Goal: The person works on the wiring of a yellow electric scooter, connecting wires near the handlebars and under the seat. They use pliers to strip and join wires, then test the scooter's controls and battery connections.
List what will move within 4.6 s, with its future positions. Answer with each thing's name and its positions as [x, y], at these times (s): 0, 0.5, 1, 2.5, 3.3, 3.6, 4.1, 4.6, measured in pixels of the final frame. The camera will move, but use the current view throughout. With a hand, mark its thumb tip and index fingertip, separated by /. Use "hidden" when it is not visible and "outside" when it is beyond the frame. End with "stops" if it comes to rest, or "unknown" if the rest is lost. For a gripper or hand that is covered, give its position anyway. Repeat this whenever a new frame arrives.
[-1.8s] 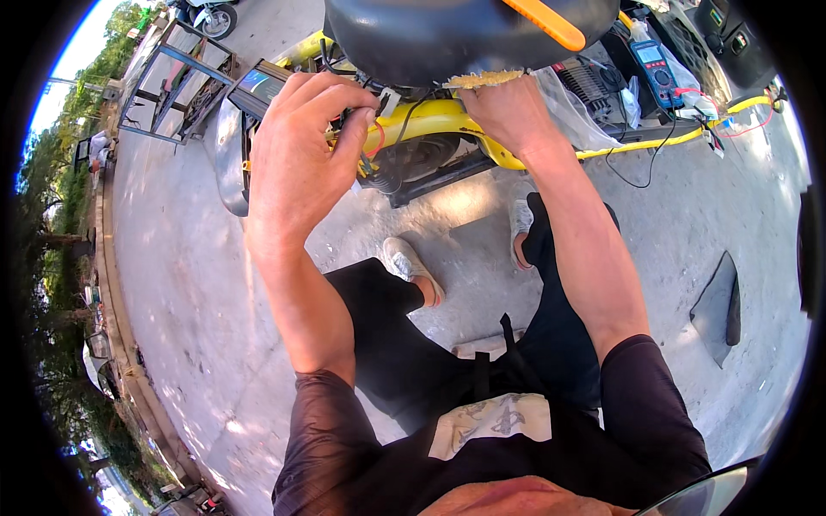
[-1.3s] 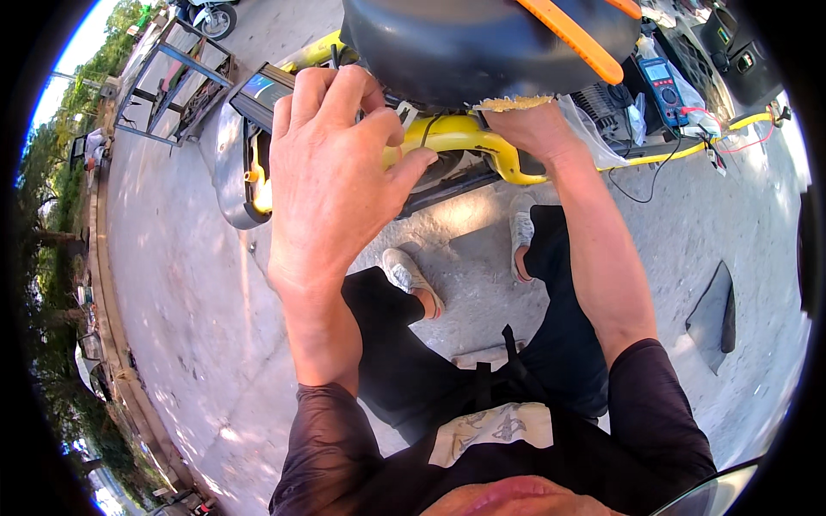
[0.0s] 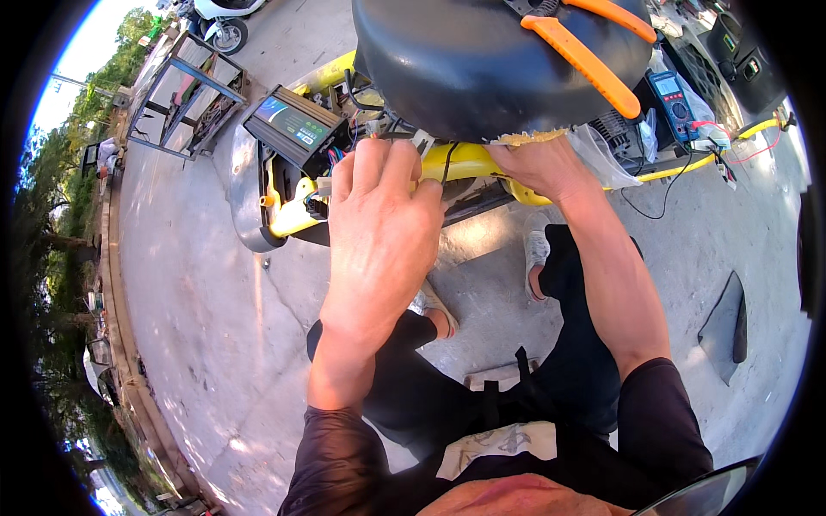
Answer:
bundle of colored wires with connectors: [398, 133] [386, 150] [385, 149] [398, 128] [398, 123] [400, 124] stops
right hand: [487, 134]/[479, 119] [473, 142]/[469, 118] [467, 137]/[463, 115] [487, 118]/[475, 102] [508, 106]/[496, 99] [509, 107]/[493, 100] stops

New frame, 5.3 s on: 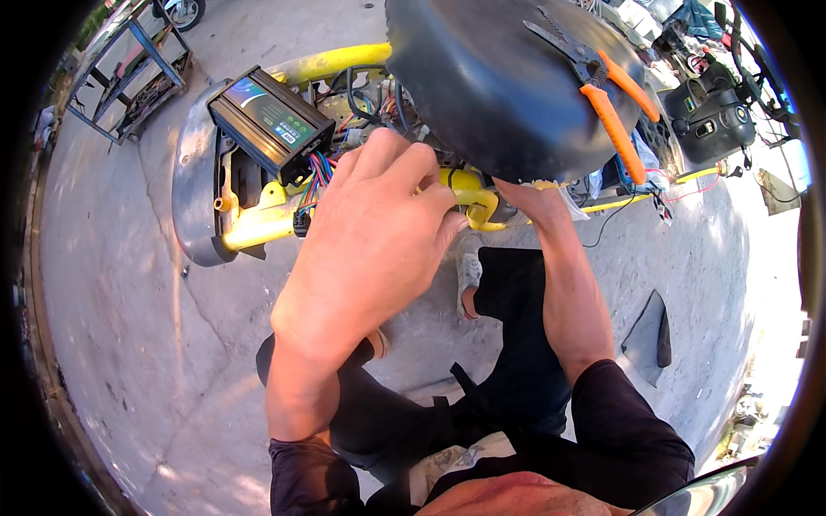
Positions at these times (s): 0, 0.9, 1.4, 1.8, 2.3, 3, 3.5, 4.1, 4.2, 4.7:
bundle of colored wires with connectors: [413, 134] [410, 179] [400, 188] [414, 187] hidden hidden hidden [358, 179] [358, 177] [372, 166]
left hand: [440, 210]/[434, 204] [400, 149]/[391, 136] [419, 206]/[410, 159] [418, 215]/[422, 157] [412, 186]/[408, 150] [401, 166]/[392, 149] [419, 171]/[398, 134] [346, 126]/[347, 134] [345, 128]/[350, 132] [321, 126]/[330, 115]
right hand: [482, 156]/[479, 135] [493, 159]/[481, 135] [490, 163]/[488, 145] [472, 188]/[466, 193] [453, 200]/[449, 153] [448, 201]/[429, 169] [450, 196]/[438, 159] [455, 172]/[452, 178] [455, 170]/[453, 183] [458, 167]/[460, 183]

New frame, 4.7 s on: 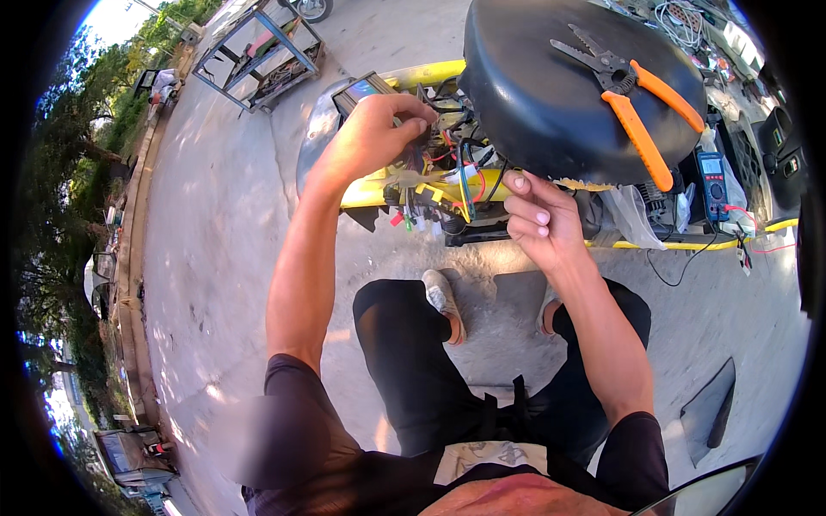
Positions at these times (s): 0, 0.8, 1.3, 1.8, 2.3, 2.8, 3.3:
bundle of colored wires with connectors: [460, 161] [469, 169] [485, 172] [496, 168] [512, 174] [521, 180] [522, 181]
left hand: [418, 124]/[428, 116] [474, 126]/[480, 117] [500, 135]/[497, 130] [513, 139]/[520, 130] [513, 143]/[521, 134] [510, 141]/[520, 130] [508, 141]/[519, 121]
right hand: [530, 171]/[528, 184] [543, 176]/[539, 183] [548, 176]/[527, 163] [548, 175]/[535, 169] [556, 180]/[532, 159] [565, 171]/[566, 165] [553, 146]/[559, 136]

